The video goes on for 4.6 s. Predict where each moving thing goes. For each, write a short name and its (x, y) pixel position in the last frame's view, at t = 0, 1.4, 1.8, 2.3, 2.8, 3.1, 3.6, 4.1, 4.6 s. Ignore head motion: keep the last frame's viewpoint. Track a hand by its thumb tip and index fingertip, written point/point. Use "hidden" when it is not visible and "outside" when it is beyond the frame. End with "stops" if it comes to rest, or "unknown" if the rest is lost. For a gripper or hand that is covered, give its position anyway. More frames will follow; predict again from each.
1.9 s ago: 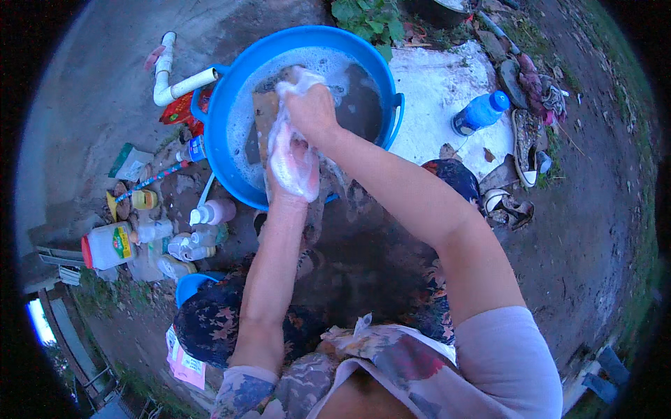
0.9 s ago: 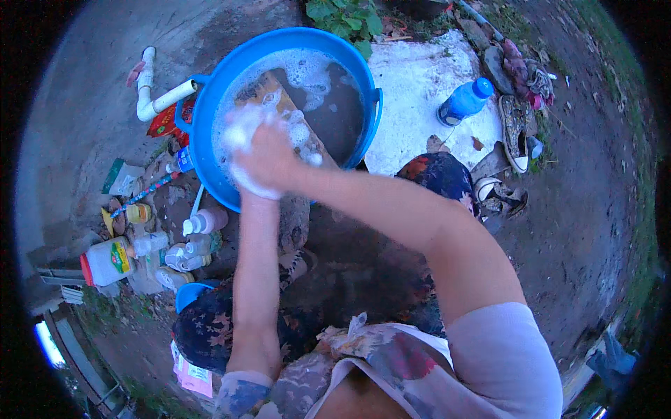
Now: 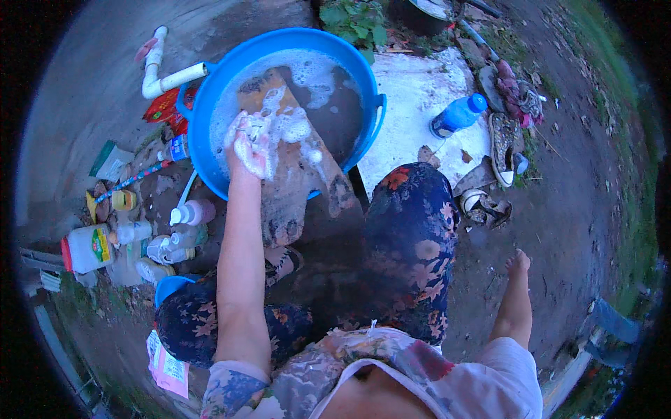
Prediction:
soapy bundle of white shoelaces: (254, 145) (263, 138) (265, 137) (263, 136) (257, 137) (263, 134) (249, 139) (262, 133) (271, 130)
dark muddy ankle boot: hidden hidden hidden (555, 312) (555, 312) (555, 312) (499, 253) (527, 207) (332, 84)
left hand: (242, 120)/(245, 114) (268, 122)/(265, 118) (270, 120)/(268, 116) (268, 121)/(265, 115) (265, 122)/(262, 117) (269, 115)/(266, 111) (257, 121)/(256, 117) (275, 122)/(272, 118) (281, 120)/(278, 115)
right hand: (517, 247)/(514, 250) (479, 256)/(482, 254) (482, 250)/(486, 248) (477, 254)/(481, 253) (478, 255)/(483, 256) (484, 261)/(488, 260) (473, 262)/(484, 254) (533, 202)/(536, 191) (337, 68)/(338, 53)

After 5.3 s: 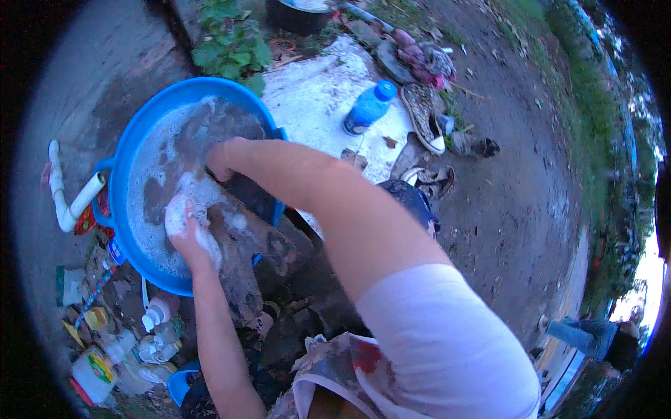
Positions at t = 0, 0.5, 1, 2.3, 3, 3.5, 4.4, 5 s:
soapy bundle of white shoelaces: (187, 218) (166, 234) (159, 236) (181, 214) (174, 215) (185, 225) (174, 224) (200, 207)
dark muddy ankle boot: (245, 186) (204, 143) stops
dark muddy ankle boot: (474, 146) (474, 146) (466, 148) (177, 156) (131, 258) stops
left hand: (192, 210)/(184, 198) (162, 211)/(162, 203) (163, 217)/(159, 213) (190, 203)/(185, 204) (156, 209)/(162, 201) (170, 205)/(177, 188) (163, 203)/(169, 186) (175, 196)/(184, 175)
right hand: (221, 177)/(215, 167) (460, 154)/(460, 156) (461, 156)/(470, 153) (237, 158)/(221, 135) (183, 178)/(183, 158) (175, 222)/(169, 199) (183, 222)/(170, 209) (174, 200)/(168, 175)

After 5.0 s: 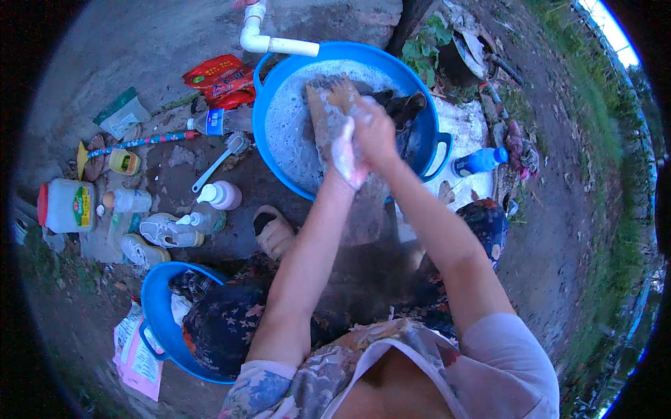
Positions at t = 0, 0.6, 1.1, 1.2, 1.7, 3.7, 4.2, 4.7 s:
soapy bundle of white shoelaces: (351, 141) (364, 136) (311, 136) (347, 132) (365, 121) (351, 136) (320, 138) (376, 123)
left hand: (333, 119)/(349, 111) (355, 121)/(363, 112) (322, 124)/(334, 113) (342, 129)/(352, 119) (373, 116)/(369, 98) (346, 108)/(361, 102) (320, 108)/(333, 103) (348, 112)/(357, 104)
right hand: (342, 120)/(346, 101) (350, 110)/(353, 100) (324, 148)/(326, 121) (349, 118)/(355, 98) (379, 86)/(350, 94) (354, 108)/(358, 97) (327, 138)/(326, 116) (378, 134)/(378, 111)

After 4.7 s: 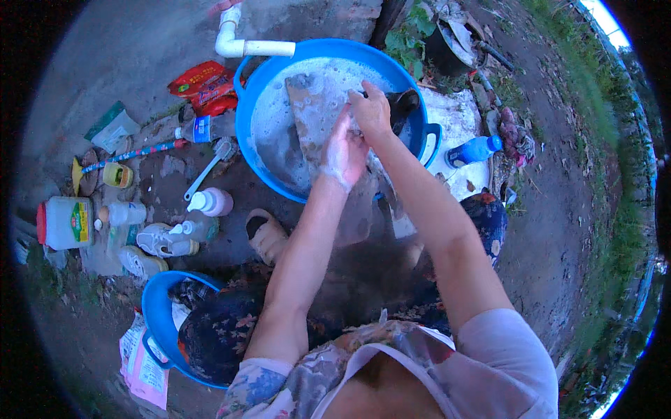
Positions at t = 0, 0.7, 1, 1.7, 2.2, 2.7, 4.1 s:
soapy bundle of white shoelaces: (355, 120) (321, 112) (311, 132) (317, 143) (356, 116) (332, 101) (316, 130)
left hand: (325, 112)/(336, 103) (268, 114)/(278, 114) (299, 103)/(301, 98) (307, 110)/(322, 106) (348, 90)/(343, 80) (322, 71)/(327, 63) (287, 105)/(312, 96)
right hand: (359, 131)/(357, 108) (326, 95)/(315, 100) (313, 110)/(309, 108) (319, 117)/(313, 102) (358, 68)/(329, 85) (334, 59)/(324, 82) (308, 119)/(312, 98)

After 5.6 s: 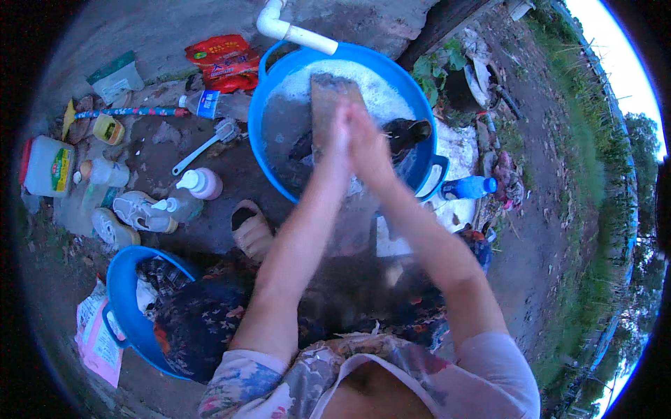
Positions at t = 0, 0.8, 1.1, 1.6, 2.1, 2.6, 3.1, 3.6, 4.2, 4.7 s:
soapy bundle of white shoelaces: (349, 136) (344, 104) (353, 106) (357, 134) (407, 93) (313, 92) (301, 110) (395, 116) (309, 132) (331, 119)
left hand: (337, 104)/(355, 108) (277, 110)/(277, 107) (342, 88)/(342, 82) (358, 99)/(370, 98) (353, 85)/(320, 69) (264, 118)/(277, 114) (279, 101)/(299, 96) (378, 110)/(388, 106) (278, 117)/(297, 115) (313, 89)/(338, 87)
right hand: (350, 144)/(353, 120) (358, 83)/(345, 85) (358, 88)/(349, 88) (364, 108)/(363, 97) (418, 59)/(417, 77) (308, 75)/(310, 79) (292, 114)/(290, 104) (382, 95)/(381, 89) (284, 113)/(285, 116) (334, 104)/(325, 96)

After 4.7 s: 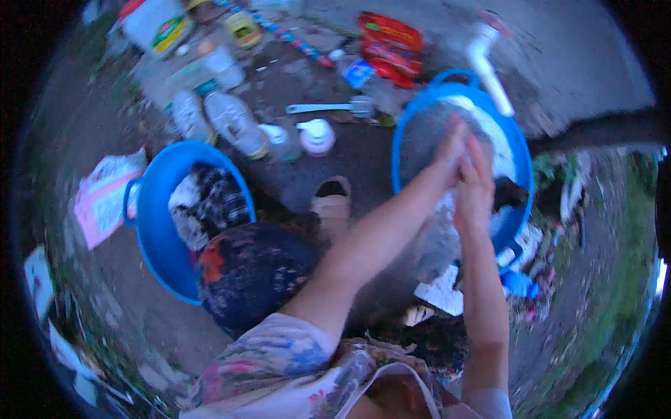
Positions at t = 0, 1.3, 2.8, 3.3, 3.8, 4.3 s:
soapy bundle of white shoelaces: (462, 159) (450, 161) (458, 160) (493, 173) (420, 148) (493, 175)
left hand: (465, 126)/(480, 136) (468, 132)/(471, 132) (451, 135)/(468, 136) (479, 139)/(495, 148) (414, 125)/(431, 131) (475, 147)/(486, 154)
right hand: (475, 150)/(468, 137) (475, 150)/(472, 139) (458, 142)/(460, 129) (490, 141)/(489, 134) (421, 149)/(419, 134) (492, 143)/(494, 136)

